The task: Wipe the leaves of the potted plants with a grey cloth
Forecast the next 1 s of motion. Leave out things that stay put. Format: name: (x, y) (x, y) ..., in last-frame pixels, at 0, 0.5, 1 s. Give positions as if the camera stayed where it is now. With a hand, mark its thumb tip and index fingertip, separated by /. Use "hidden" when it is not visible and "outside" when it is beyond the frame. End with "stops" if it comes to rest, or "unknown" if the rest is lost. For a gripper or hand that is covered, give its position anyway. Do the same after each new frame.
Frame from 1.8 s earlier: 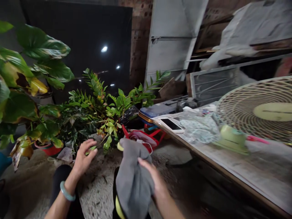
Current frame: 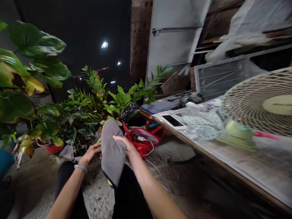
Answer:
grey cloth: (113, 151) (112, 144) (105, 139)
right hand: (116, 139)/(114, 139) (114, 136)/(114, 133) (105, 134)/(106, 129)

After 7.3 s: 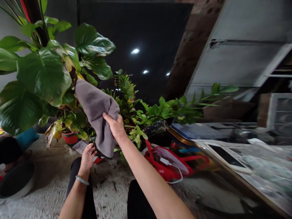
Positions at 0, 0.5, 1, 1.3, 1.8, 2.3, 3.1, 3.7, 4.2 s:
grey cloth: (99, 114) (116, 122) (123, 140) (110, 155) (119, 148) (110, 136) (107, 158) (120, 156) (116, 163)
left hand: (92, 146)/(91, 145) (87, 139)/(86, 138) (88, 139)/(88, 138) (95, 141)/(96, 138) (97, 142)/(99, 138) (95, 141)/(96, 138) (90, 138)/(95, 139) stops
right hand: (102, 117)/(103, 116) (116, 115)/(115, 114) (122, 128)/(117, 129) (109, 142)/(107, 142) (120, 137)/(120, 137) (112, 131)/(112, 131) (104, 148)/(105, 145) (121, 141)/(121, 139) (110, 149)/(111, 145)

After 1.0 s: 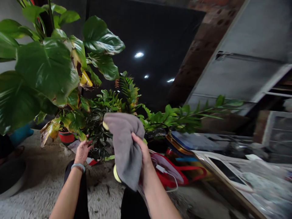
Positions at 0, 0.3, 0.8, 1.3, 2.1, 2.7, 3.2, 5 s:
grey cloth: (126, 147) (110, 162) (120, 154) (111, 141) (108, 167) (122, 165) (117, 173) (112, 159)
left hand: (86, 141)/(86, 139) (93, 143)/(94, 140) (96, 144)/(98, 140) (93, 144)/(95, 140) (89, 140)/(93, 141) stops
right hand: (127, 134)/(120, 134) (110, 148)/(108, 146) (122, 142)/(122, 143) (115, 136)/(114, 135) (106, 155)/(106, 150) (124, 149)/(123, 146) (112, 156)/(112, 152) (113, 148)/(113, 142)

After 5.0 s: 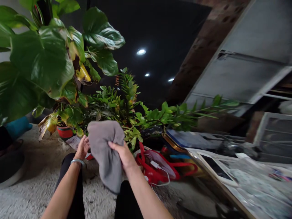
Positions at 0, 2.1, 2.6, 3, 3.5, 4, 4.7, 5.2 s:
grey cloth: (107, 152) (102, 168) (101, 170) (152, 206) (136, 177) (141, 162) (128, 182) (132, 201)
right hand: (108, 141)/(108, 137) (101, 153)/(101, 152) (100, 154)/(100, 155) (161, 196)/(155, 196) (142, 162)/(135, 160) (147, 155)/(146, 153) (131, 165)/(127, 163) (142, 188)/(136, 186)

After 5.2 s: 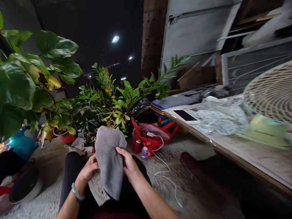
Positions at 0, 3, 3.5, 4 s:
grey cloth: (110, 159) (98, 119) (94, 116) (88, 117)
left hand: (102, 165)/(103, 156) (101, 113)/(99, 110) (97, 110)/(95, 108) (90, 113)/(88, 111)
right hand: (115, 149)/(113, 150) (114, 120)/(116, 122) (118, 119)/(118, 121) (117, 120)/(118, 122)

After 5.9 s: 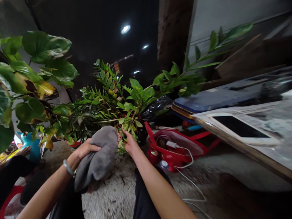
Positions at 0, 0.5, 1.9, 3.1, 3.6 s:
grey cloth: (99, 156) (105, 165) (89, 127) (69, 136) hidden
left hand: (101, 147)/(102, 143) (112, 157)/(114, 152) (90, 128)/(89, 124) (70, 134)/(70, 131) unknown
right hand: (122, 130)/(121, 133) (122, 131)/(121, 133) (124, 131)/(122, 132) (117, 133)/(117, 133) (117, 132)/(118, 132)

